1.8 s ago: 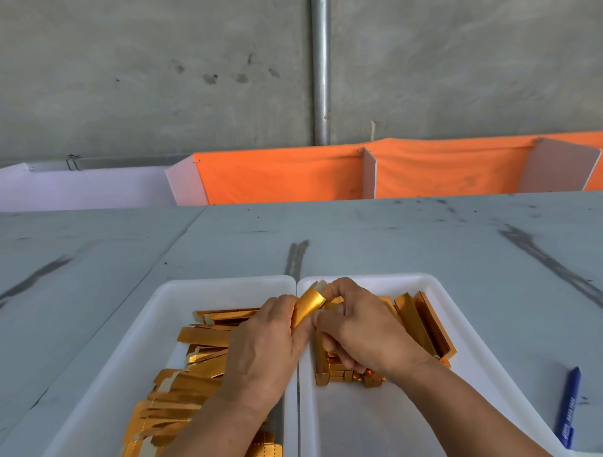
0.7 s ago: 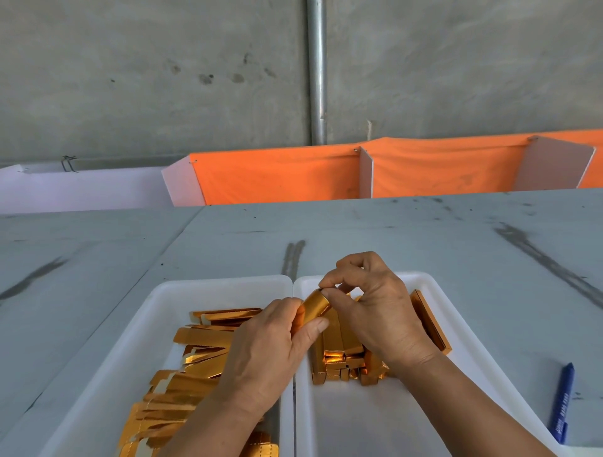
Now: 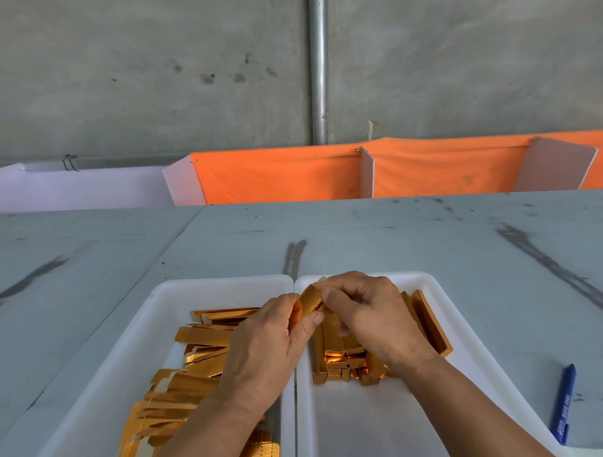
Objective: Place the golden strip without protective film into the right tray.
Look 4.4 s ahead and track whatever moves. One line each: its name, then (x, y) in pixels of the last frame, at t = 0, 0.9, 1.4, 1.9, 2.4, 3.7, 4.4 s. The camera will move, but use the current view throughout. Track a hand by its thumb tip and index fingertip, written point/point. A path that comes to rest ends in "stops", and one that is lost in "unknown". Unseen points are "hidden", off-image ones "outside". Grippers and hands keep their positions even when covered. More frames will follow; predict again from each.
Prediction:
golden strip (folded carton): (308, 302) (315, 300) (320, 307) (320, 308) (320, 307) (310, 301) (309, 301)
left hand: (324, 316)/(309, 301) (328, 317)/(312, 300) (337, 322)/(317, 303) (339, 324)/(321, 300) (337, 325)/(322, 299) (327, 316)/(309, 288) (327, 313)/(309, 294)
right hand: (324, 286)/(310, 290) (350, 274)/(330, 276) (326, 275)/(320, 292) (321, 284)/(318, 291) (325, 282)/(322, 290) (331, 294)/(315, 286) (328, 293)/(319, 290)

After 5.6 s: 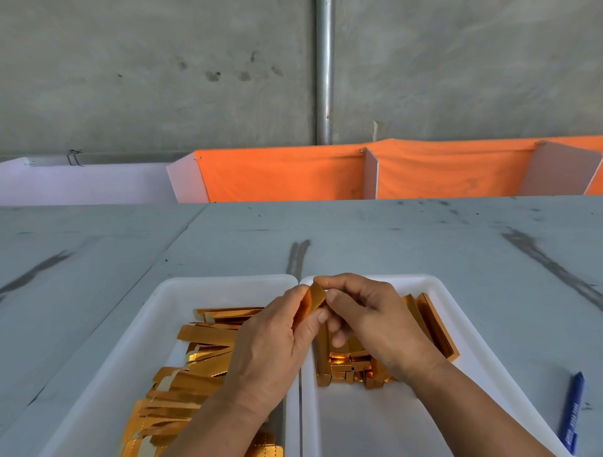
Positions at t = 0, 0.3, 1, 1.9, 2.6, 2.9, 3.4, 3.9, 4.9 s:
golden strip (folded carton): (312, 299) (304, 297) (318, 307) (292, 282) (307, 298) (308, 303) (308, 304) (314, 305) (322, 314)
left hand: (333, 312)/(319, 284) (322, 308)/(309, 289) (335, 322)/(318, 277) (314, 296)/(302, 281) (326, 312)/(307, 283) (329, 315)/(310, 285) (329, 312)/(311, 290) (334, 317)/(318, 288) (339, 322)/(329, 286)
right hand: (329, 290)/(312, 281) (315, 295)/(304, 274) (330, 297)/(331, 300) (315, 291)/(315, 298) (332, 283)/(327, 289) (327, 290)/(318, 285) (323, 290)/(317, 290) (331, 283)/(321, 287) (336, 293)/(327, 296)

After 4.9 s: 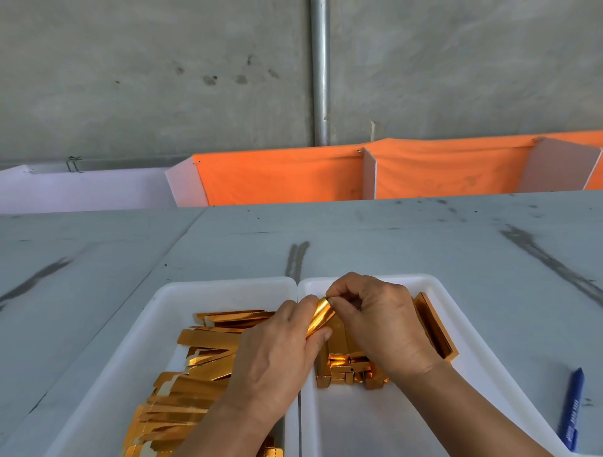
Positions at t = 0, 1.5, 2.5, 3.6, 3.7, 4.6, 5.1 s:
golden strip (folded carton): (319, 316) (306, 304) (307, 304) (315, 312) (317, 312) (321, 314) (316, 311)
left hand: (336, 323)/(326, 288) (316, 309)/(308, 279) (331, 314)/(315, 284) (340, 322)/(324, 284) (342, 321)/(326, 286) (344, 326)/(331, 286) (338, 326)/(323, 279)
right hand: (333, 295)/(325, 298) (305, 312)/(298, 302) (328, 281)/(315, 268) (325, 288)/(317, 297) (326, 290)/(320, 298) (328, 291)/(327, 295) (327, 285)/(321, 296)

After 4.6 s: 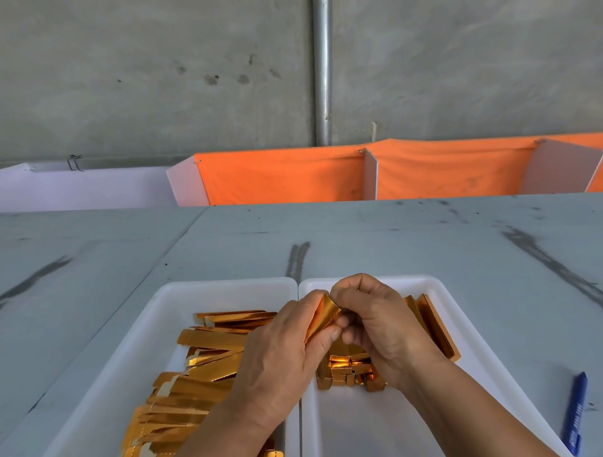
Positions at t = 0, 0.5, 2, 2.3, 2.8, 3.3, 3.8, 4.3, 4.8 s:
golden strip (folded carton): (322, 316) (316, 313) (307, 314) (303, 311) (303, 309) (313, 313) (318, 306) (331, 344) (331, 344)
golden strip (folded carton): (219, 366) (219, 366) (219, 366) (219, 366) (219, 366) (219, 366) (219, 366) (219, 366) (257, 357)
left hand: (346, 328)/(332, 288) (339, 329)/(324, 280) (331, 325)/(312, 279) (321, 318)/(305, 276) (323, 316)/(305, 274) (332, 319)/(312, 274) (335, 316)/(311, 270) (230, 298)/(233, 276) (247, 363)/(252, 338)
right hand: (329, 293)/(329, 296) (328, 287)/(322, 298) (326, 300)/(313, 297) (312, 312)/(304, 298) (310, 305)/(309, 301) (326, 294)/(329, 295) (336, 292)/(334, 271) (356, 295)/(348, 268) (352, 296)/(339, 277)

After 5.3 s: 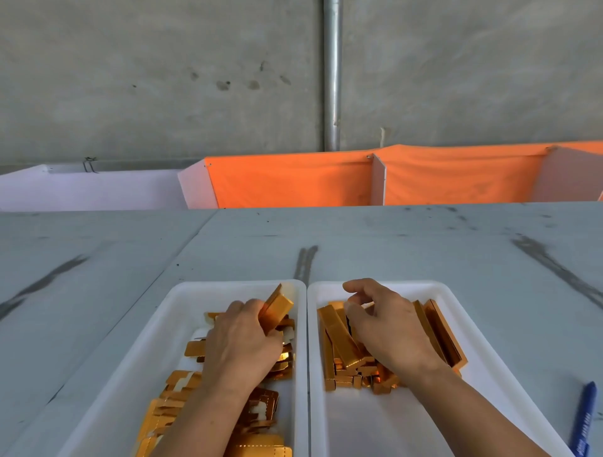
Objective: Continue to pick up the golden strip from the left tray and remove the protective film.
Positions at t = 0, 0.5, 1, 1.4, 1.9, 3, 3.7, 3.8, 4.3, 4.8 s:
golden strip (folded carton): (273, 311) (321, 315) (323, 303) (315, 300) (321, 307) (328, 314) (323, 311) (319, 308) stops
left hand: (279, 320)/(268, 297) (335, 328)/(319, 290) (335, 324)/(323, 304) (330, 317)/(314, 316) (336, 328)/(322, 307) (343, 328)/(332, 302) (338, 329)/(329, 302) (337, 324)/(328, 295) (337, 319)/(327, 293) (333, 318)/(324, 301)
right hand: (352, 297)/(342, 281) (332, 290)/(325, 295) (341, 288)/(341, 279) (336, 297)/(329, 294) (341, 309)/(328, 305) (339, 292)/(330, 292) (339, 292)/(325, 304) (332, 294)/(321, 297) (327, 300)/(320, 302) (328, 299)/(317, 283)

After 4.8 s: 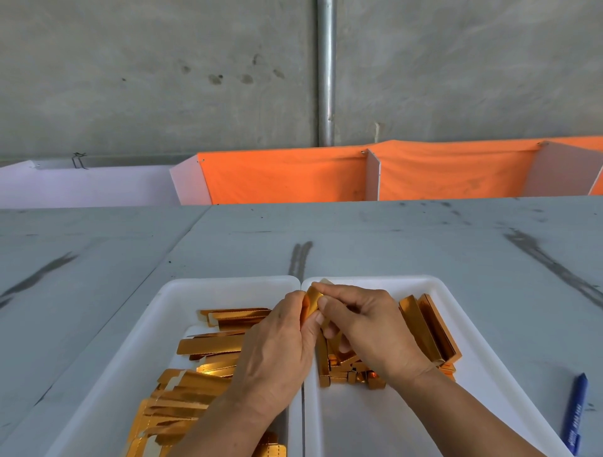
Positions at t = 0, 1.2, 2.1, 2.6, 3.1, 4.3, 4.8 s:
golden strip (folded carton): (310, 302) (307, 304) (326, 305) (325, 308) (324, 309) (328, 309) (329, 311)
left hand: (327, 315)/(318, 298) (326, 316)/(317, 289) (342, 321)/(332, 293) (345, 323)/(333, 292) stops
right hand: (321, 295)/(311, 279) (322, 297)/(306, 285) (337, 275)/(325, 297) (331, 280)/(325, 296) (327, 284)/(324, 296) (332, 289)/(334, 297) (334, 293)/(334, 296)

